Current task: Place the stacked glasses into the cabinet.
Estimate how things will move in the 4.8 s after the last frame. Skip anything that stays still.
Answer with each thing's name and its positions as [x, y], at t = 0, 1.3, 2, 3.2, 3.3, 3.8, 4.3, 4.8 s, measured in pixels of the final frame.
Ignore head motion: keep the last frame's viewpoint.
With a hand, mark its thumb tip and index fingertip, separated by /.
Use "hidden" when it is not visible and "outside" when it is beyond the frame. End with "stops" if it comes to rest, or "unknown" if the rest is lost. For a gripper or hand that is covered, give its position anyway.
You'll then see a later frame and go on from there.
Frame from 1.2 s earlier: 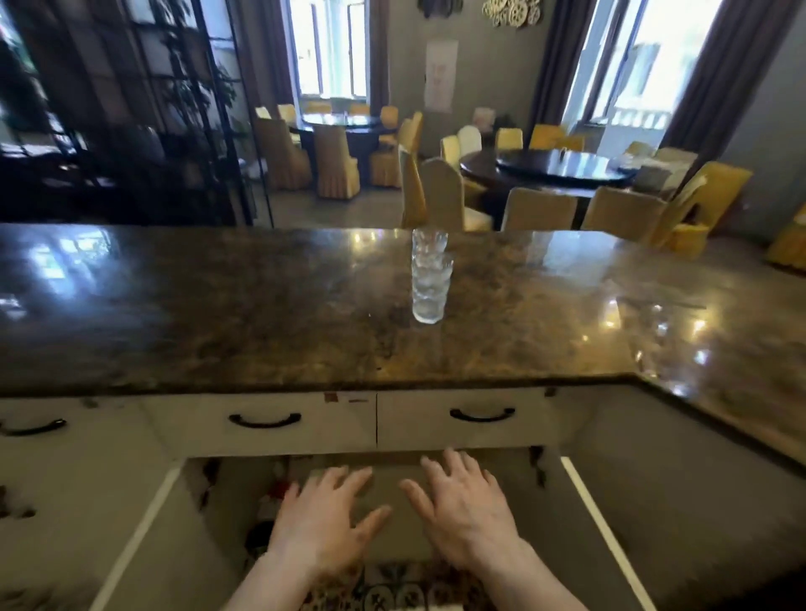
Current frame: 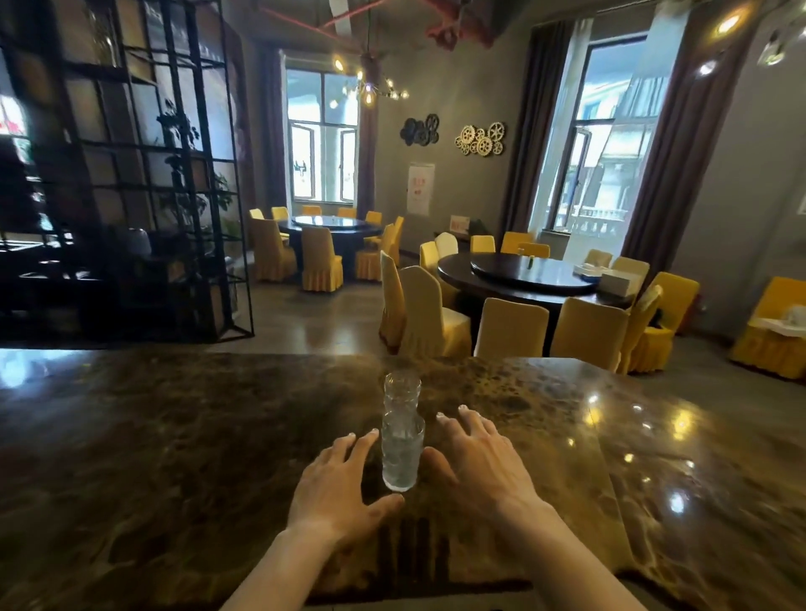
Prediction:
clear drinking glass: [402, 452] [324, 453] outside outside outside outside stops
clear drinking glass: [402, 397] [406, 410] outside outside outside outside outside outside
left hand: [403, 494]/[373, 423] [351, 453]/[323, 411] outside/[272, 540] outside outside outside outside outside
right hand: [426, 444]/[440, 407] [399, 420]/[393, 377] outside/[364, 576] outside outside outside outside outside

